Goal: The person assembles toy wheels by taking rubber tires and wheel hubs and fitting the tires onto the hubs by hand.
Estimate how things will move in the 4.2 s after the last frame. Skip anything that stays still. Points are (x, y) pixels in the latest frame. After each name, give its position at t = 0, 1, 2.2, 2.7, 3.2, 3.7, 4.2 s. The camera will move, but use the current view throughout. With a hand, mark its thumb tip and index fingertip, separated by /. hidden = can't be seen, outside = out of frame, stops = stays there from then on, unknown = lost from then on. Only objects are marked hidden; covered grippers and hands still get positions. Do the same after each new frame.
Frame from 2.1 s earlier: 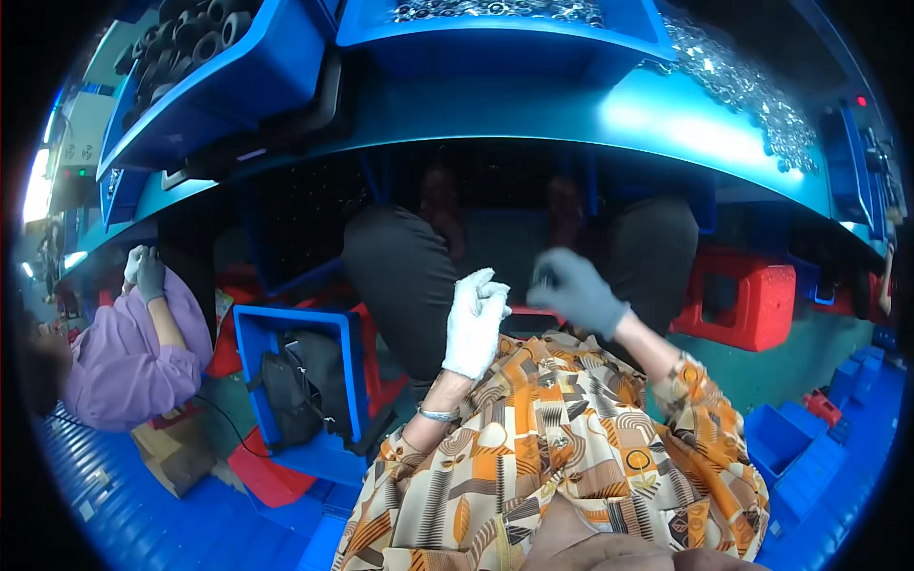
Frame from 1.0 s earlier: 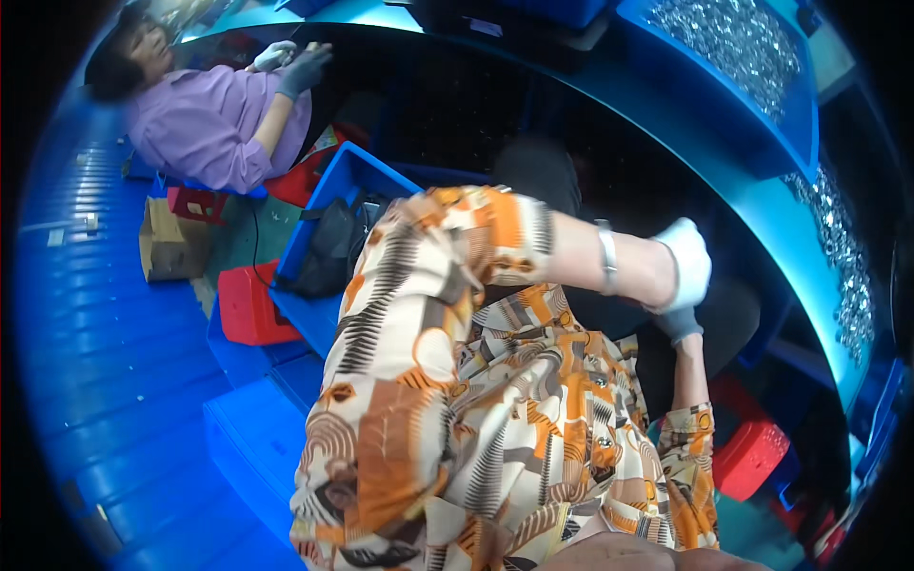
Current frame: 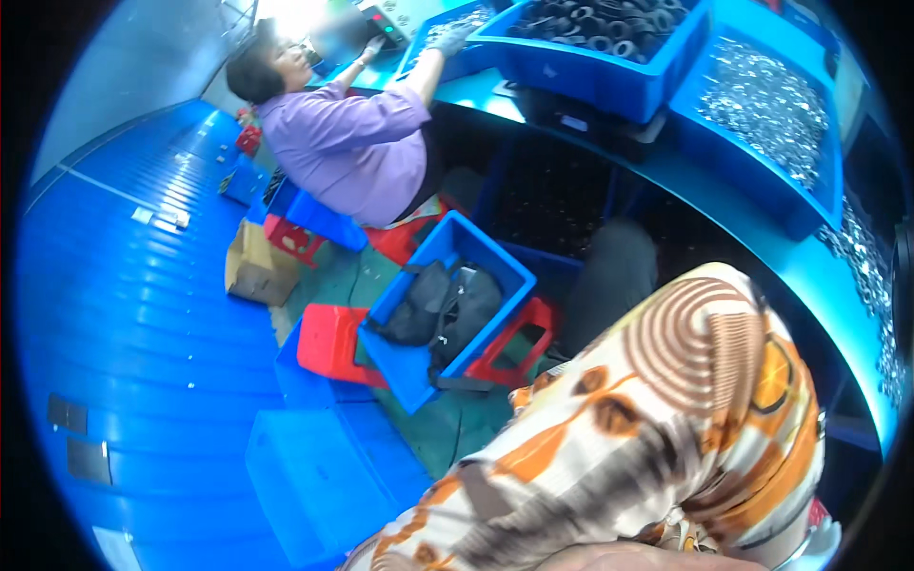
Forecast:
left hand: (781, 519)/(784, 514) (675, 490)/(692, 483) (756, 292)/(770, 277) (758, 285)/(769, 275) (759, 295)/(763, 288) (777, 290)/(773, 289) (776, 287)/(778, 277)
right hand: (666, 365)/(671, 349) (717, 372)/(724, 359) unknown

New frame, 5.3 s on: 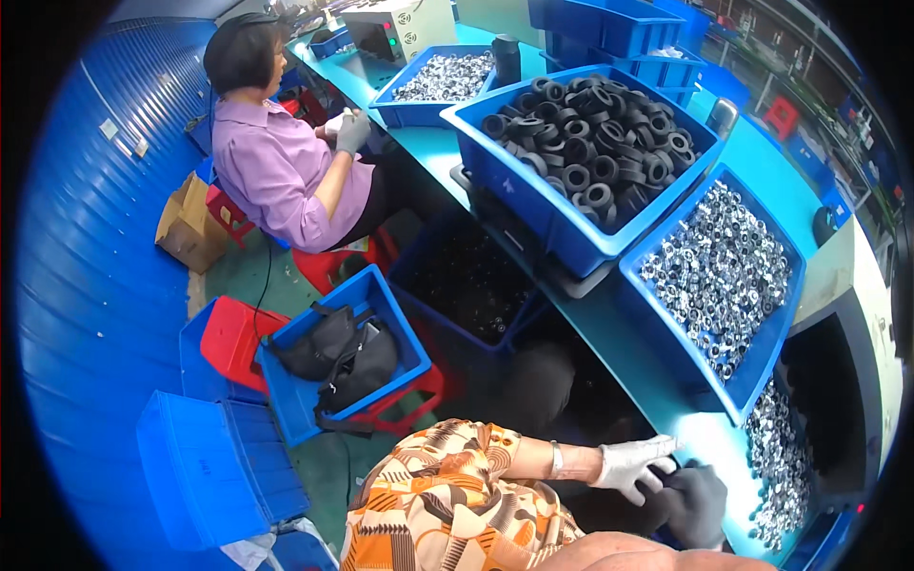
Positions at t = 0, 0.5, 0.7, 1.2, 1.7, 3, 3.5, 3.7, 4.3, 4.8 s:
handful of black rubber tires: (658, 510) (564, 527) (574, 503) (565, 492) (561, 492) (571, 506) (564, 497) (554, 507) (548, 509) (538, 510)
chrome wheel hub: hidden hidden hidden hidden (749, 462) (585, 503) hidden hidden hidden hidden
left hand: (676, 459)/(677, 451) (582, 519)/(581, 523) (588, 498)/(596, 494) (577, 491)/(587, 486) (575, 485)/(580, 491) (582, 491)/(584, 496) (562, 501)/(568, 494) (557, 501)/(558, 502) (554, 504)/(550, 504) (543, 506)/(535, 502)
right hand: (668, 491)/(677, 486) (583, 503)/(587, 498) (613, 481)/(613, 472) (656, 484)/(664, 474) (743, 460)/(754, 460) (592, 504)/(592, 497) (568, 509)/(581, 499) (553, 511)/(573, 500) (546, 513)/(566, 501) (541, 516)/(556, 503)

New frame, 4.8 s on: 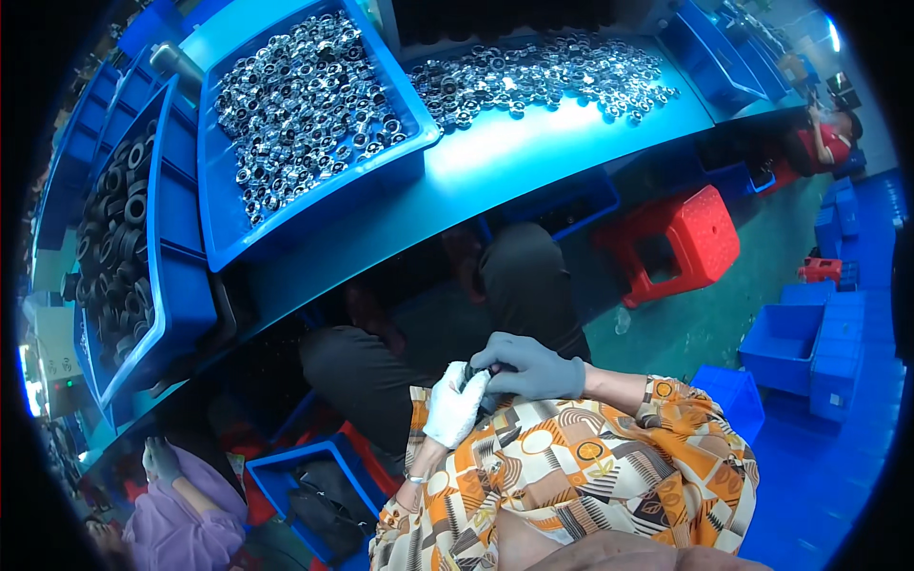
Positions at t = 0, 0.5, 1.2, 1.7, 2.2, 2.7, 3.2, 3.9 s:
handful of black rubber tires: (486, 385) (483, 384) (493, 376) (545, 312) (551, 259) (552, 200) (552, 151) (552, 157)
left hand: (485, 376)/(480, 380) (481, 386)/(473, 370) (490, 373)/(486, 360) (529, 301)/(532, 283) (544, 254)/(549, 241) (549, 193)/(549, 182) (549, 145)/(554, 140) (548, 154)/(555, 145)
right hand: (491, 389)/(479, 370) (483, 384)/(469, 365) (492, 367)/(489, 357) (539, 295)/(543, 283) (558, 254)/(556, 238) (601, 189)/(599, 176) (666, 46)/(667, 45) (661, 26)/(665, 29)

